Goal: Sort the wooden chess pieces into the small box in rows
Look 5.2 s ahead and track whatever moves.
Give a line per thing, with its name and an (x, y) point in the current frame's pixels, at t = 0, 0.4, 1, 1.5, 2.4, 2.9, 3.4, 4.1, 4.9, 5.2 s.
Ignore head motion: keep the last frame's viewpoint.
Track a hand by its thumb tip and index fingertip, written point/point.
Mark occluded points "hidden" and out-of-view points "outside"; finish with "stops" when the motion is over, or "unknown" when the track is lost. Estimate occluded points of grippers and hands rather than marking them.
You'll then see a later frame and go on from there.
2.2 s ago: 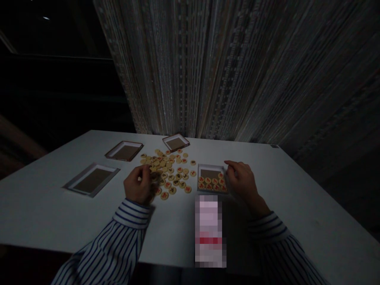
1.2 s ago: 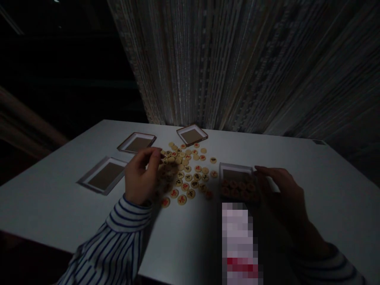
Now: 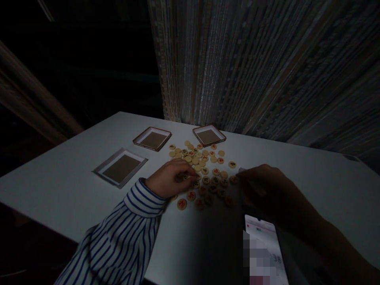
round wooden chess piece with red character: hidden hidden hidden hidden (204, 176) (205, 175) (207, 174) (242, 181) (258, 179) (257, 179)
left hand: (194, 179)/(196, 179) (201, 190)/(207, 185) (201, 192)/(206, 187) (204, 190)/(207, 185) (205, 178)/(208, 168) (205, 179)/(209, 169) (209, 179)/(208, 168) (247, 188)/(244, 175) (268, 183)/(259, 174) (269, 183)/(256, 177)
right hand: (242, 181)/(238, 186) (228, 186)/(227, 189) (224, 190)/(226, 195) (224, 190)/(226, 194) (226, 191)/(225, 193) (232, 188)/(232, 193) (258, 192)/(254, 200) (278, 193)/(272, 200) (291, 187)/(279, 188) (281, 187)/(272, 189)

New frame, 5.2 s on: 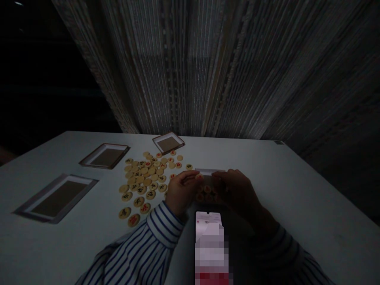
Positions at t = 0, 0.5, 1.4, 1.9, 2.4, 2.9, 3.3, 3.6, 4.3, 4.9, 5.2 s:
left hand: (206, 178)/(200, 174) (205, 179)/(204, 176) (204, 181)/(205, 180) (194, 178)/(197, 175) (193, 183)/(197, 178) (194, 186)/(199, 180) stops
right hand: (215, 179)/(213, 182) (206, 186)/(204, 184) (205, 186)/(203, 181) (212, 183)/(211, 180) (219, 182)/(216, 175) (220, 180)/(216, 175) (218, 181)/(214, 177) (217, 182)/(215, 182) stops

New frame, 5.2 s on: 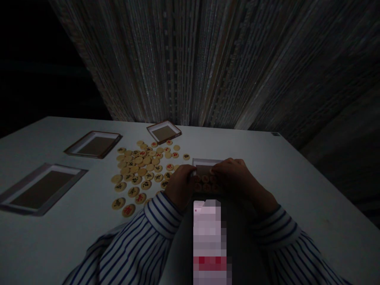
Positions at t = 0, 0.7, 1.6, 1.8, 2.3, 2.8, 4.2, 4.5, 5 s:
left hand: (191, 177)/(196, 170) (192, 176)/(196, 170) (192, 176)/(196, 170) (192, 175)/(197, 170) (192, 176)/(197, 170) (192, 176)/(196, 170) (191, 167)/(191, 165) (188, 161)/(189, 162) (146, 125)/(148, 131)
right hand: (216, 173)/(212, 174) (216, 175)/(211, 175) (216, 175)/(211, 173) (216, 175)/(211, 174) (216, 175)/(211, 175) (215, 175)/(210, 173) (225, 162)/(220, 158) (224, 160)/(219, 158) (222, 160)/(220, 162)

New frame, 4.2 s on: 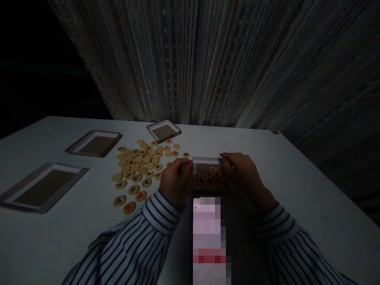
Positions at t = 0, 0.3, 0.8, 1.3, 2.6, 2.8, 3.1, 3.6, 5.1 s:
round wooden chess piece with red character: hidden hidden hidden hidden (170, 165) (169, 163) (167, 159) (165, 158) (202, 160)
left hand: (191, 165)/(191, 164) (188, 159)/(188, 161) (146, 124)/(147, 129) (155, 149)/(157, 148) (153, 155)/(160, 150) (154, 155)/(160, 149) (158, 156)/(163, 149) (163, 157)/(164, 152) (200, 157)/(201, 157)
right hand: (225, 160)/(219, 156) (223, 158)/(219, 157) (222, 158)/(219, 160) (214, 161)/(212, 161) (172, 167)/(169, 165) (171, 165)/(169, 162) (170, 162)/(166, 159) (167, 161)/(165, 157) (203, 165)/(200, 158)

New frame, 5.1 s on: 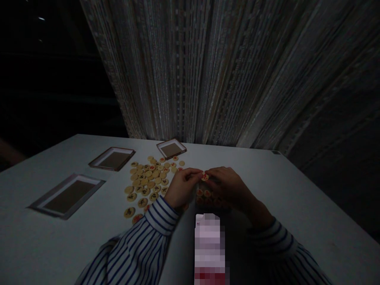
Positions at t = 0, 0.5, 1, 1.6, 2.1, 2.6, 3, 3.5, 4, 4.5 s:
round wooden chess piece with red character: (205, 177) (204, 183) (205, 185) (205, 185) (208, 184) (211, 182) (209, 183) (207, 185) (207, 186) hidden
left hand: (203, 175)/(204, 175) (202, 182)/(205, 181) (202, 183)/(205, 183) (202, 184)/(206, 183) (197, 183)/(200, 181) (196, 185)/(199, 182) (195, 187)/(198, 183) (196, 188)/(199, 185) stops
right hand: (206, 181)/(203, 176) (207, 189)/(202, 183) (206, 190)/(203, 186) (206, 188)/(204, 185) (209, 187)/(207, 183) (213, 189)/(209, 182) (213, 188)/(209, 183) (210, 188)/(209, 188) stops

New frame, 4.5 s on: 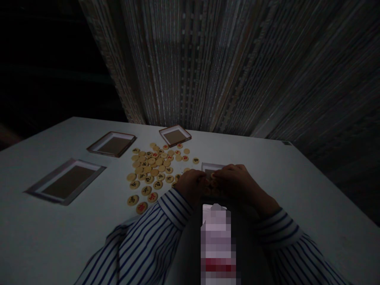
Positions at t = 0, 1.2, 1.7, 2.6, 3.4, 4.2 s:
left hand: (202, 178)/(206, 176) (201, 179)/(206, 177) (202, 179)/(205, 177) (201, 173)/(203, 173) (164, 143)/(173, 152) (108, 145)/(119, 156)
right hand: (218, 180)/(212, 177) (218, 184)/(211, 178) (217, 183)/(211, 178) (229, 171)/(224, 171) (239, 166)/(228, 163) (224, 170)/(219, 166)

